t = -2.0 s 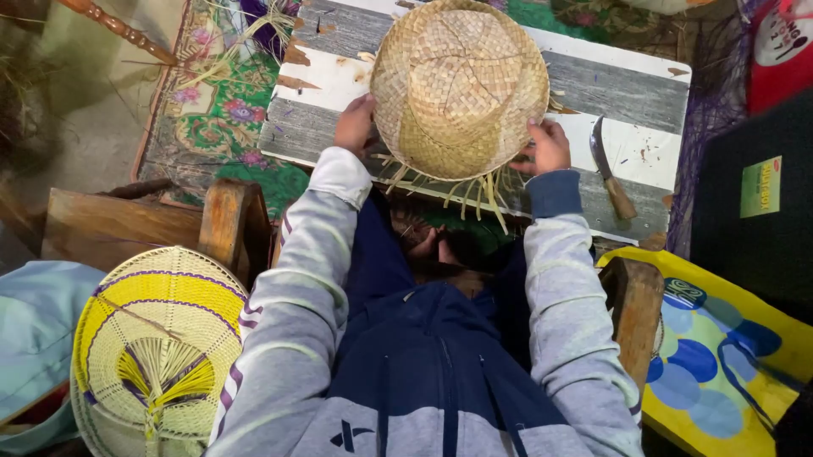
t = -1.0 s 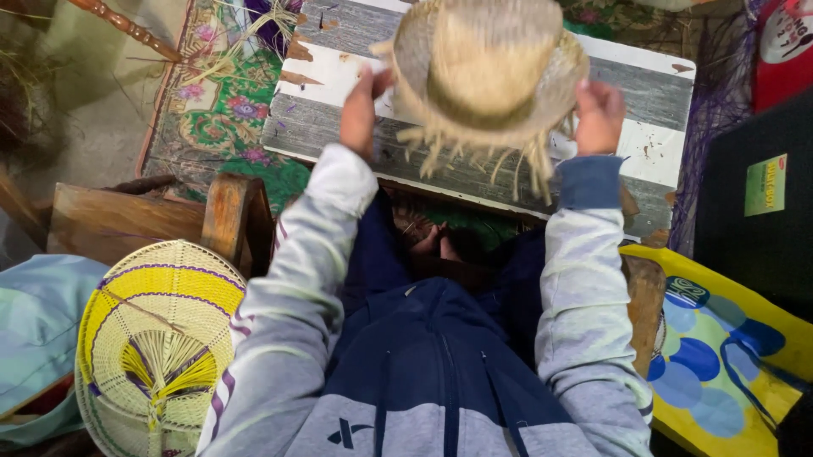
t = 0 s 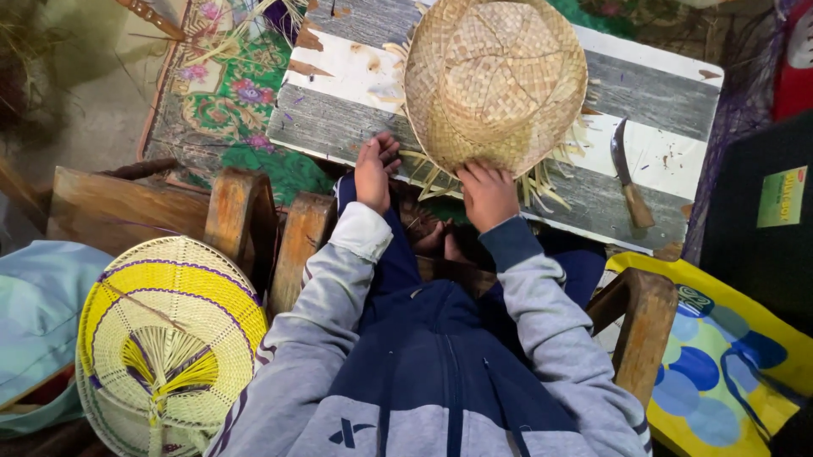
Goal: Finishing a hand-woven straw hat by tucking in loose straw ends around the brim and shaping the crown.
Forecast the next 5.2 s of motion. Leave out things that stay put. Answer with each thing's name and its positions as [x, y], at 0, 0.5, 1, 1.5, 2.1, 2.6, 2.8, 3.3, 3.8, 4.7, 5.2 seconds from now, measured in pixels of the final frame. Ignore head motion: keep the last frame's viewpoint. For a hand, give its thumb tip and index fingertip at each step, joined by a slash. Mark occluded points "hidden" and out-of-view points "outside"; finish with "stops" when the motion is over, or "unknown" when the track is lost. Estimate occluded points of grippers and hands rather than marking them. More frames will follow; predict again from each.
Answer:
woven straw hat: [495, 86] [502, 87] [513, 88] [522, 88] [508, 93] [537, 86] [502, 145] [507, 133] [509, 148] [510, 154] [511, 156]
left hand: [373, 140]/[388, 135] [383, 147]/[389, 137] [394, 144]/[377, 132] [585, 107]/[581, 46] [516, 43]/[523, 10] [306, 53]/[336, 30] [289, 66]/[312, 44] [508, 140]/[523, 115] [513, 200]/[507, 185] [528, 165]/[514, 180] [382, 132]/[412, 134]
right hand: [462, 185]/[456, 170] [456, 200]/[455, 169] [455, 198]/[454, 171] [454, 227]/[454, 197] [463, 212]/[467, 185] [659, 167]/[661, 132] [604, 189]/[597, 181] [663, 159]/[695, 145] [509, 154]/[506, 144] [501, 166]/[493, 145] [487, 147]/[495, 144]

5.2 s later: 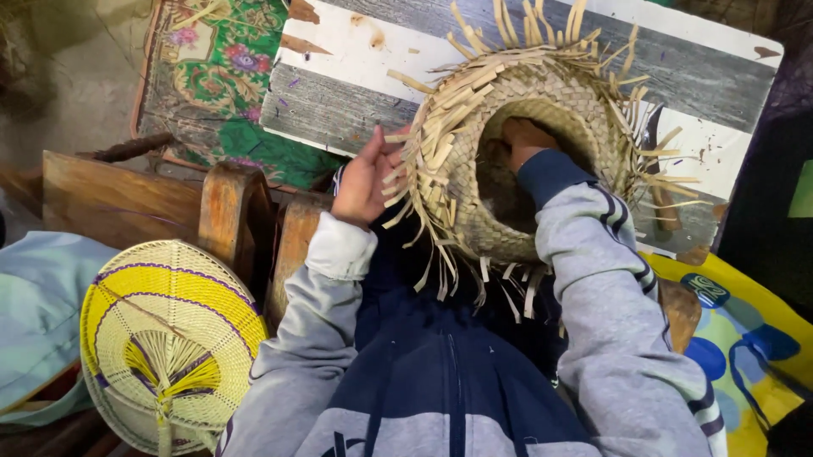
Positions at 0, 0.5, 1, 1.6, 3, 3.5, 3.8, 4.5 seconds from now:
woven straw hat: [523, 155] [539, 140] [527, 151] [534, 149] [537, 159] stops
left hand: [380, 130]/[415, 131] [432, 148]/[452, 139] [425, 140]/[448, 160] [441, 139]/[461, 158] [433, 153]/[452, 182] [441, 151]/[458, 178] [448, 154]/[454, 187] [453, 153]/[464, 180]
right hand: [498, 140]/[507, 135] [562, 121]/[550, 129] [539, 115]/[537, 105] [533, 117]/[543, 133] [510, 140]/[527, 149] [521, 134]/[531, 141] [520, 133]/[529, 146] [520, 129]/[535, 135]

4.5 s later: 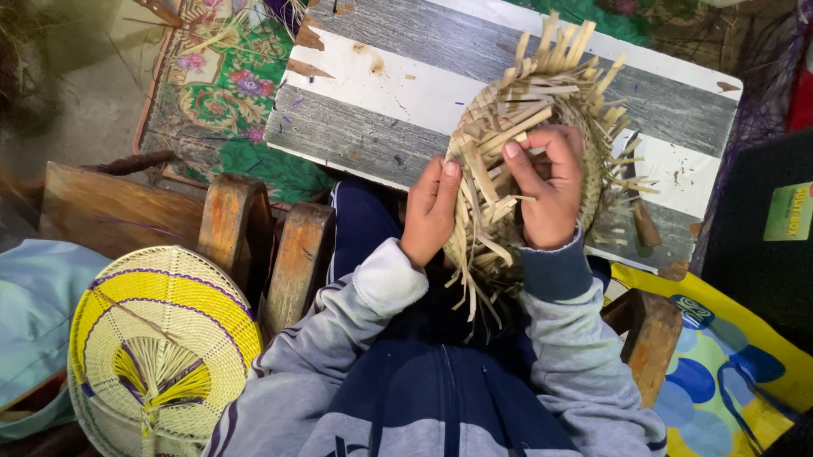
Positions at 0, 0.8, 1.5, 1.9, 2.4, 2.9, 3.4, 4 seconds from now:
woven straw hat: [527, 170] [528, 177] [530, 177] [525, 179] [529, 178] [529, 182] [534, 185] [525, 187]
left hand: [446, 164]/[456, 189] [444, 163]/[470, 168] [453, 172]/[472, 186] [444, 154]/[464, 163] [458, 159]/[470, 186] [453, 165]/[463, 192] [454, 154]/[470, 187] [443, 169]/[456, 201]
right hand: [507, 143]/[520, 149] [485, 175]/[501, 154] [497, 163]/[508, 166] [482, 183]/[494, 180] [500, 166]/[514, 181] [499, 169]/[510, 181] [492, 174]/[496, 175] [489, 180]/[496, 168]

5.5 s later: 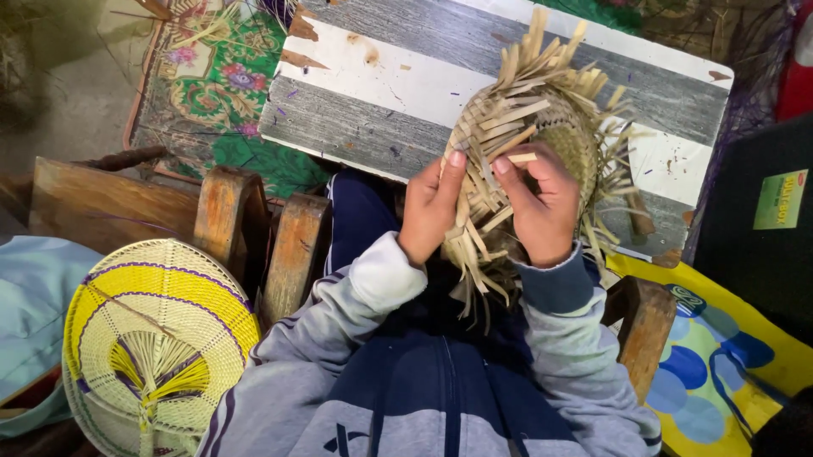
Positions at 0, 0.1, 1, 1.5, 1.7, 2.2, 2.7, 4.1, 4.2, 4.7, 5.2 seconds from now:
woven straw hat: [523, 178] [522, 177] [520, 179] [518, 175] [522, 173] [514, 125] [503, 135] [525, 146] [522, 146] [525, 149] [534, 157]
left hand: [455, 156]/[463, 190] [457, 160]/[463, 193] [451, 143]/[465, 177] [449, 150]/[469, 166] [455, 152]/[470, 165] [429, 134]/[448, 164] [432, 149]/[448, 176] [449, 144]/[473, 164] [433, 144]/[459, 163] [446, 158]/[466, 183] [463, 138]/[478, 167]
right hand: [498, 158]/[494, 163] [498, 158]/[498, 162] [494, 149]/[496, 159] [502, 168]/[504, 147] [491, 159]/[500, 147] [473, 161]/[483, 159] [473, 149]/[481, 151] [491, 155]/[503, 158] [487, 151]/[500, 161] [499, 152]/[503, 148] [500, 142]/[509, 157]

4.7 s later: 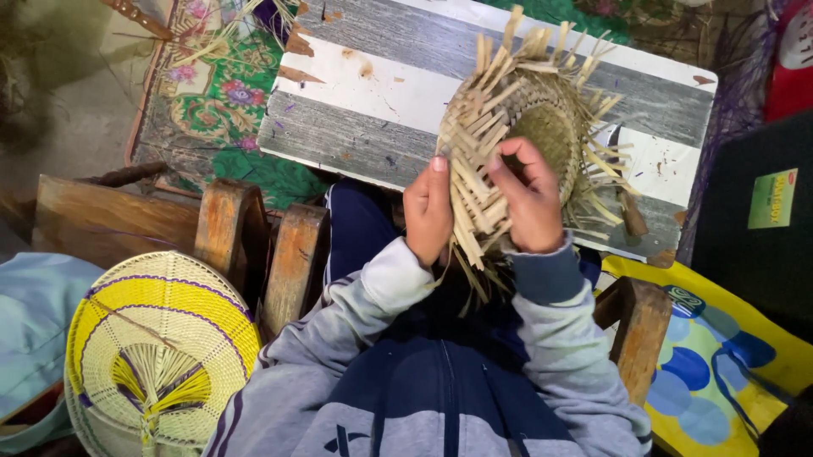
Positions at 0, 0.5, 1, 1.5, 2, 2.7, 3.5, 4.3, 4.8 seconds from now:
woven straw hat: [514, 155] [523, 162] [519, 155] [524, 159] [525, 155] [518, 150] [520, 152] [521, 148] [527, 145]
left hand: [439, 165]/[459, 189] [455, 146]/[470, 173] [430, 138]/[452, 163] [439, 145]/[458, 175] [438, 148]/[459, 171] [434, 156]/[456, 184] [419, 148]/[472, 183] [428, 126]/[447, 144] [432, 125]/[450, 142]
right hand: [489, 158]/[493, 155] [489, 149]/[499, 162] [483, 163]/[488, 163] [489, 162]/[494, 169] [490, 156]/[489, 146] [476, 172]/[481, 159] [511, 157]/[524, 149] [456, 118]/[458, 114] [461, 111]/[475, 126]

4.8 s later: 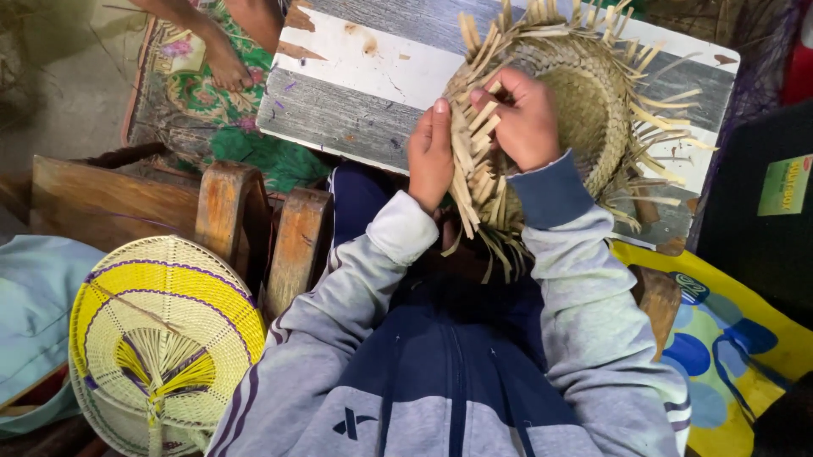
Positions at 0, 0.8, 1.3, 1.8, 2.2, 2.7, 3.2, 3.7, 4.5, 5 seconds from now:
woven straw hat: [541, 127] [539, 129] [546, 128] [549, 135] stops
left hand: [441, 105]/[459, 124] [434, 84]/[436, 128] [454, 87]/[454, 131] [441, 93]/[459, 120] [457, 103]/[471, 128] [459, 111]/[474, 133] [462, 84]/[479, 117] [462, 95]/[476, 121] [468, 84]/[484, 110] [465, 101]/[479, 125]
right hand: [472, 91]/[487, 107] [478, 107]/[481, 106] [492, 97]/[498, 113] [469, 114]/[472, 117] [480, 108]/[489, 117] [490, 104]/[496, 101] [489, 100]/[502, 104] [496, 88]/[498, 97] [490, 97]/[495, 105] [479, 97]/[494, 107]

